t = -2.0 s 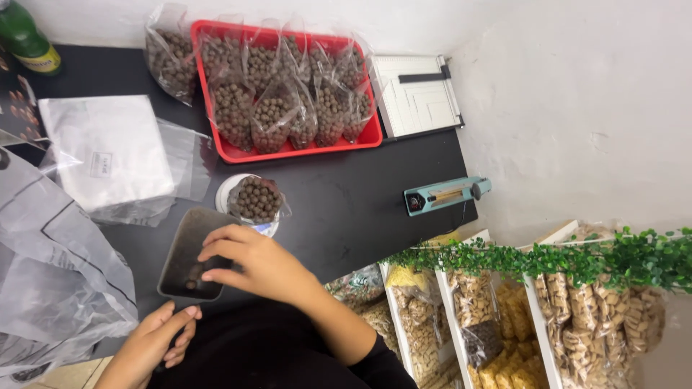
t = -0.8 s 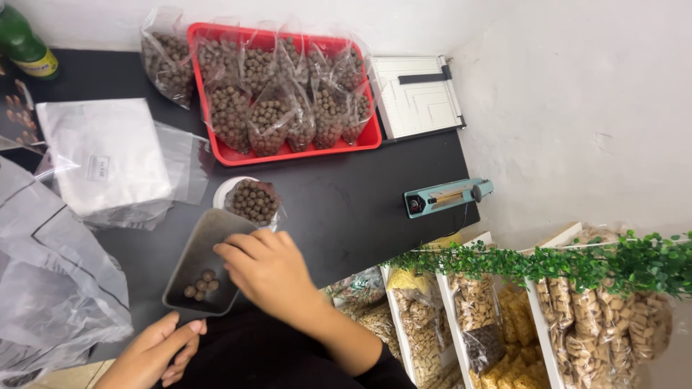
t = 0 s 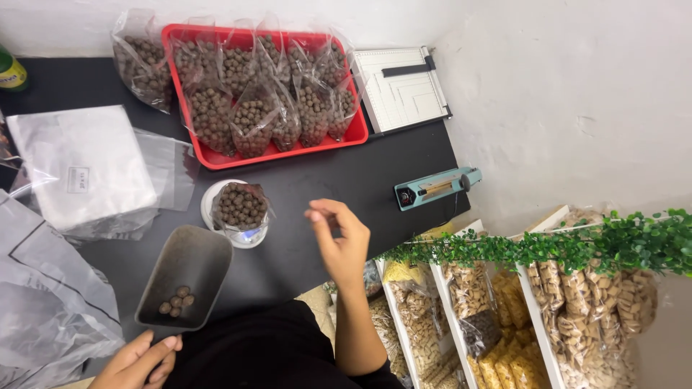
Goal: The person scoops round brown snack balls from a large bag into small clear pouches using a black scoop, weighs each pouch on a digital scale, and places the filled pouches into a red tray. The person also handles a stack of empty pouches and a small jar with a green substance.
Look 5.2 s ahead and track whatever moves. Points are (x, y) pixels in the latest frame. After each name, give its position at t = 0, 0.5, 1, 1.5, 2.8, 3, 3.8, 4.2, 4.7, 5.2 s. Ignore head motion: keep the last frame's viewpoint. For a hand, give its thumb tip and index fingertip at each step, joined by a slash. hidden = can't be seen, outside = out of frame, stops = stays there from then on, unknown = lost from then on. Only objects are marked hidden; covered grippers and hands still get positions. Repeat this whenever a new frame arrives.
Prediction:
black plastic scoop: (185, 281) (183, 279) (186, 287) (188, 299) (172, 297) stops
left hand: (171, 341)/(182, 348) (170, 338)/(179, 350) (174, 345)/(175, 360) (169, 361)/(151, 378) (151, 359)/(160, 369) stops
right hand: (314, 212)/(310, 207) (338, 219)/(331, 215) (201, 298)/(195, 284) (180, 327)/(163, 317) (250, 253)/(252, 237) (251, 239)/(260, 239) (293, 220)/(290, 218) (248, 234)/(248, 211) (235, 204)/(232, 184) (250, 232)/(252, 220)

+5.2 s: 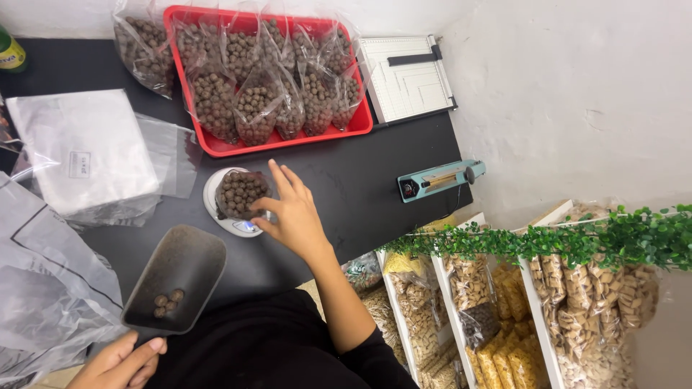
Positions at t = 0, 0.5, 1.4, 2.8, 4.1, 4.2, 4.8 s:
black plastic scoop: (174, 283) (171, 282) (175, 282) (188, 268) (169, 272) (170, 273) (178, 271)
left hand: (156, 344)/(163, 356) (153, 342)/(159, 356) (155, 341)/(163, 352) (179, 328)/(159, 347) (156, 334)/(162, 345) (157, 335)/(162, 346) (167, 330)/(161, 347)
right hand: (254, 222)/(256, 211) (251, 191)/(254, 190) (269, 192)/(268, 185) (188, 307)/(164, 287) (332, 202)/(327, 198) (339, 205)/(335, 201) (262, 207)/(255, 200)

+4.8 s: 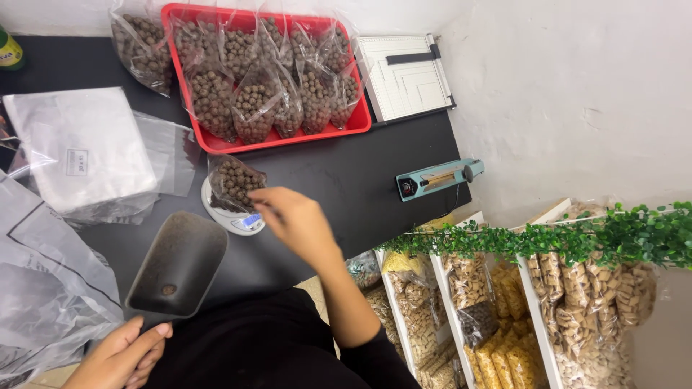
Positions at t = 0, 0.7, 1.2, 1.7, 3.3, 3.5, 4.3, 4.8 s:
black plastic scoop: (177, 269) (173, 267) (173, 267) (173, 268) hidden hidden (26, 286) (26, 286)
right hand: (262, 204)/(254, 198) (246, 187)/(234, 179) (245, 184)/(234, 172) (245, 182)/(233, 176) (196, 331)/(190, 322) (264, 240)/(264, 247) (248, 206)/(244, 167) (261, 214)/(260, 160)

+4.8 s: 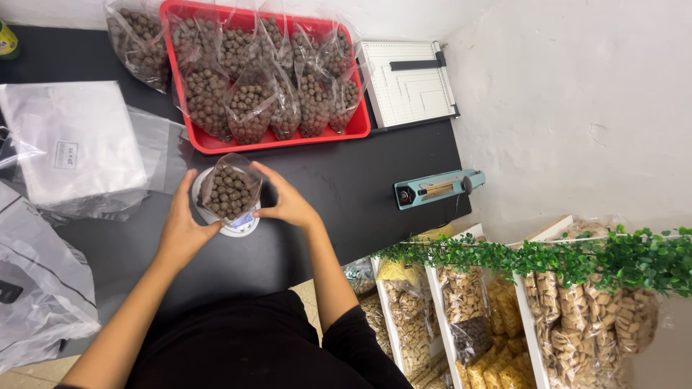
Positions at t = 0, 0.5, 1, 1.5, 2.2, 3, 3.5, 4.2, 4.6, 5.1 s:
empty clear plastic pouch: (159, 152) (159, 152) (159, 152) (163, 156) (150, 196) stops
left hand: (220, 225)/(191, 169) (178, 270)/(156, 237) (173, 217)/(149, 192) (176, 216)/(153, 189) (131, 260)/(113, 240) (126, 253)/(129, 236) (130, 259)/(137, 243) (117, 263)/(142, 243) (135, 263)/(122, 244) (190, 250)/(173, 217)
right hand: (252, 218)/(253, 162) (284, 223)/(292, 197) (289, 217)/(293, 199) (289, 219)/(293, 200) (285, 186)/(279, 182) (233, 201)/(226, 197) (235, 198)/(229, 187) (39, 303)/outside (264, 298)/(261, 276) (279, 236)/(279, 218)

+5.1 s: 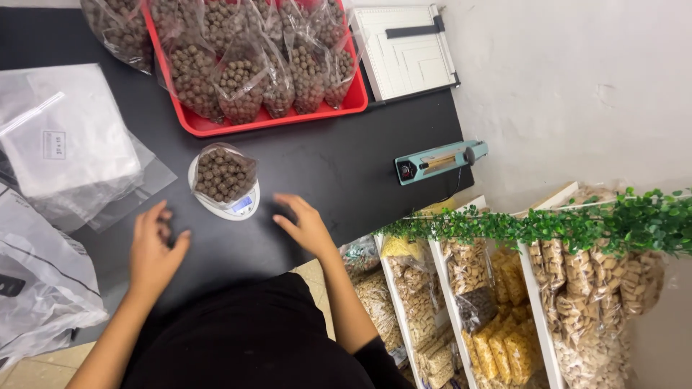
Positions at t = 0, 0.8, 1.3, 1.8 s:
left hand: (185, 235)/(165, 203) (241, 205)/(191, 145) (186, 221)/(155, 191) (238, 191)/(207, 148)
right hand: (275, 217)/(274, 199) (241, 199)/(246, 145) (281, 203)/(286, 179) (238, 189)/(235, 145)

